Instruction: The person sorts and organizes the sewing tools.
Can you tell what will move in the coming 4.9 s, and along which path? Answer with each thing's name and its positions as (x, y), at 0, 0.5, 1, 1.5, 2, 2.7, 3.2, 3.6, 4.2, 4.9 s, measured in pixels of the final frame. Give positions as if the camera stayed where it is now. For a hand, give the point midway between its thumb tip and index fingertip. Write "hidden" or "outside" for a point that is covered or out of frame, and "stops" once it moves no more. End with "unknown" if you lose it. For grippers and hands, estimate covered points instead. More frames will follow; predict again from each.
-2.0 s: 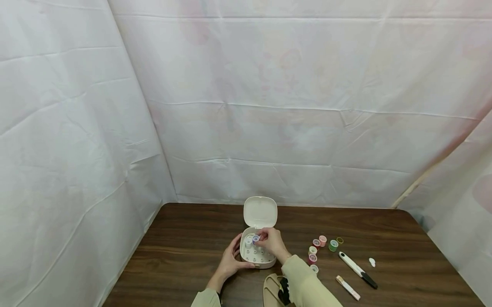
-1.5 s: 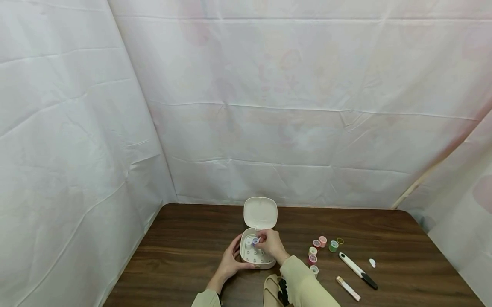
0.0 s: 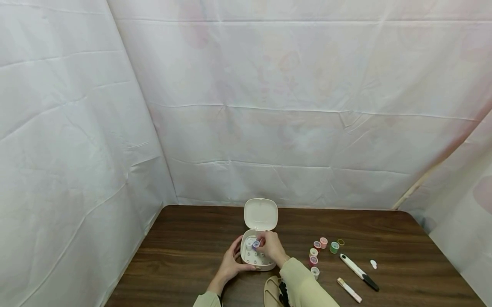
right hand: (256, 249) (256, 248) (259, 249) (268, 253) (280, 261) (301, 272) (313, 276) (315, 275) (314, 275) (309, 275)

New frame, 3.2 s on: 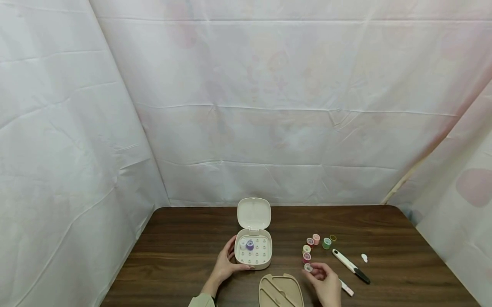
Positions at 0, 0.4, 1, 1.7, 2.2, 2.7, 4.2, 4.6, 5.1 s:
beige thread spool: (308, 268) (309, 268) (308, 268) (304, 268) (295, 262) (284, 254) (260, 239) stops
right hand: (307, 272) (308, 271) (308, 271) (303, 271) (294, 266) (283, 258) (259, 241) stops

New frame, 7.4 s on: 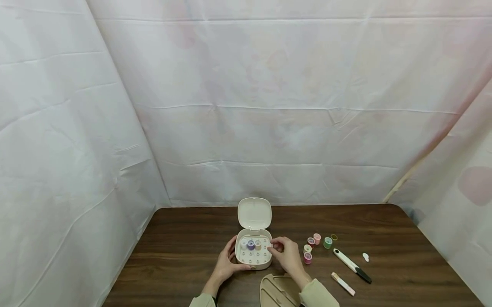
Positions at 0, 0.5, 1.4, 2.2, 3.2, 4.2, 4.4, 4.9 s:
bright pink thread spool: (307, 258) (307, 258) (307, 258) (308, 256) (308, 257) (303, 260) (301, 259) (291, 256)
right hand: (269, 248) (283, 252) (305, 260) (308, 260) (308, 260) (303, 264) (301, 263) (290, 260)

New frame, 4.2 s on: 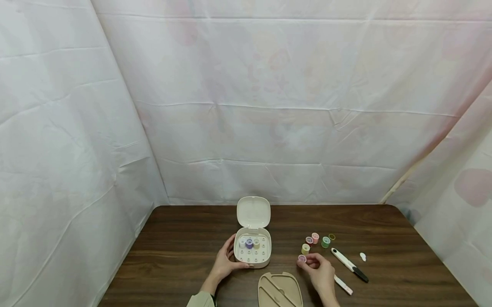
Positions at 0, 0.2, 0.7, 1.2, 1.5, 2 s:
bright pink thread spool: (301, 259) (300, 259) (290, 256) (280, 250) (275, 247) (268, 241)
right hand: (301, 263) (299, 262) (288, 260) (279, 255) (274, 250) (267, 244)

